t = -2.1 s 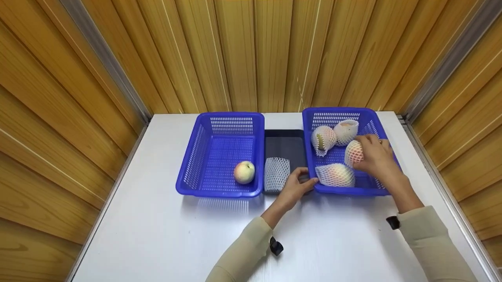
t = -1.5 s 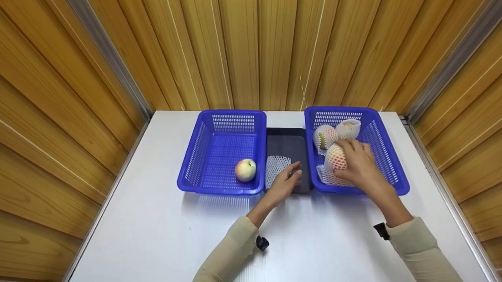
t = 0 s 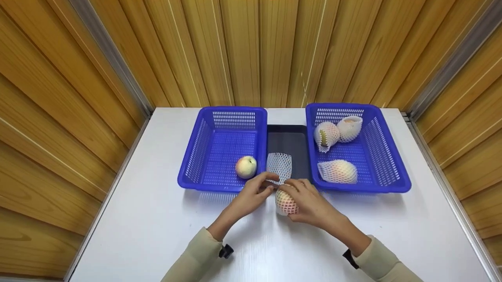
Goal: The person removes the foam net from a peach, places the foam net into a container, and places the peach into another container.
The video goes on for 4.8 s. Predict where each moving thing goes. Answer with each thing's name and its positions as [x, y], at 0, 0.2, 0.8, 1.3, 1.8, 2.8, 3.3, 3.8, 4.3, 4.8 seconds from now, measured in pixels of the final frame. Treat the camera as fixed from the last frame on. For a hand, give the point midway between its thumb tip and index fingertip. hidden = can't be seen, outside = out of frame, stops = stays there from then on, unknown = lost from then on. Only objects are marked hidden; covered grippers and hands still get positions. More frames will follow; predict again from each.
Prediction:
left hand: [281, 186] [276, 195] [263, 205] [263, 199] [264, 203] stops
right hand: [289, 203] [288, 206] [288, 200] [286, 205] [280, 205] [280, 200] [275, 200] [277, 209] [282, 212] [283, 212]

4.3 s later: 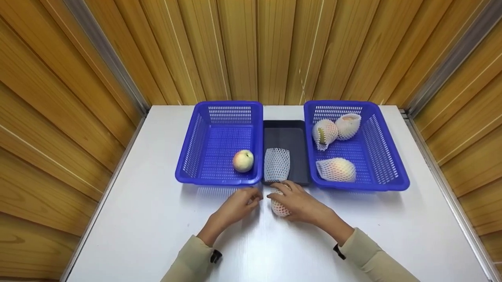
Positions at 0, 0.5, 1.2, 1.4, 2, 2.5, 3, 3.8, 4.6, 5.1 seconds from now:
yellow-orange peach: [281, 204] [282, 203] [281, 181] [282, 173] [287, 158] [285, 157] [284, 163] [276, 166] [263, 164] [256, 162]
white foam net: [279, 205] [280, 204] [279, 181] [280, 173] [283, 158] [281, 156] [280, 163] [276, 166] [275, 164] [283, 163]
left hand: [265, 202] [265, 201] [271, 196] [270, 185] [270, 158] [274, 160] [279, 164] [274, 170] [265, 166] [259, 164]
right hand: [281, 211] [282, 211] [278, 188] [278, 179] [284, 161] [281, 159] [281, 166] [278, 169] [288, 169] [299, 163]

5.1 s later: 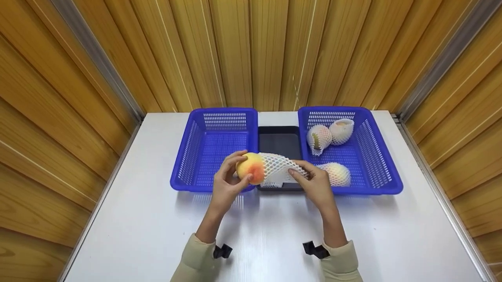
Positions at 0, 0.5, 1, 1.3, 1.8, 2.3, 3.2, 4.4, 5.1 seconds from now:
yellow-orange peach: [251, 168] [239, 168] [231, 168] [223, 168] [217, 165] [211, 161] [204, 154] [211, 174] [218, 174]
white foam net: [278, 168] [294, 161] [294, 161] [290, 163] [287, 160] [279, 153] [284, 156] [285, 153] [282, 150]
left hand: [254, 170] [244, 169] [236, 169] [229, 168] [223, 164] [217, 160] [211, 153] [221, 175] [225, 172]
right hand: [294, 169] [312, 159] [314, 160] [308, 165] [303, 164] [291, 159] [291, 166] [292, 162] [280, 163]

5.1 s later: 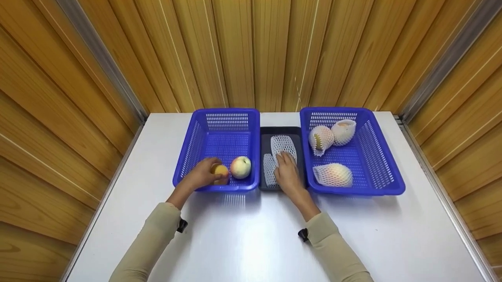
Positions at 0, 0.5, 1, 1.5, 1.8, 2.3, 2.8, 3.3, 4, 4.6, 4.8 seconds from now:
yellow-orange peach: [220, 174] [222, 170] [215, 158] [215, 154] stops
white foam net: [333, 175] [333, 175] [333, 175] [333, 175] [333, 175] [333, 175] [326, 175] [325, 175] [321, 174] stops
left hand: [227, 172] [231, 169] [236, 172] [250, 176] [263, 179] [289, 189] [301, 178] [313, 176] stops
right hand: [282, 163] [286, 162] [312, 156] [327, 161] [329, 164] [332, 167] [333, 168] [334, 171] [332, 175] stops

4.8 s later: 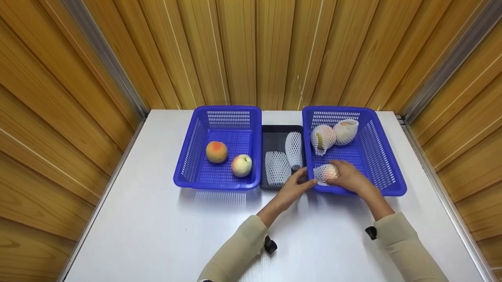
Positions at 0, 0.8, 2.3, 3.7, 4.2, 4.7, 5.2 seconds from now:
pale cream-pink peach: [330, 174] [331, 170] [314, 166] [280, 205] [282, 203] [287, 200] [282, 203]
white foam net: [325, 174] [327, 171] [308, 170] [275, 207] [277, 205] [282, 202] [277, 207]
left hand: [319, 176] [319, 176] [295, 183] [267, 203] [263, 202] stops
right hand: [331, 174] [333, 170] [315, 167] [282, 204] [280, 201] [293, 195] [285, 200]

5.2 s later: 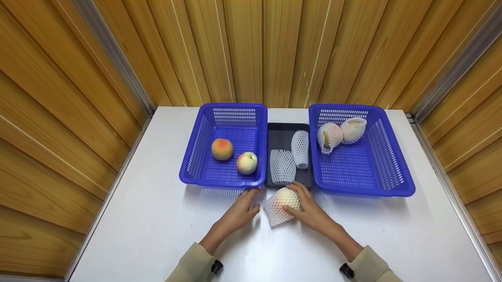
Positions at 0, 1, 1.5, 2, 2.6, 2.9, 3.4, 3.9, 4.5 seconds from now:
pale cream-pink peach: [287, 201] [279, 208] [285, 196] [299, 171] [299, 161] [296, 162] [295, 162] [294, 162] [289, 164]
white foam net: [282, 205] [277, 211] [281, 200] [291, 173] [291, 162] [288, 163] [286, 164] [286, 164] [282, 167]
left hand: [265, 201] [270, 199] [272, 194] [261, 176] [273, 172] [271, 170] [273, 169] [280, 168] [281, 172]
right hand: [290, 199] [278, 210] [283, 199] [296, 171] [297, 159] [293, 161] [292, 161] [293, 161] [287, 163]

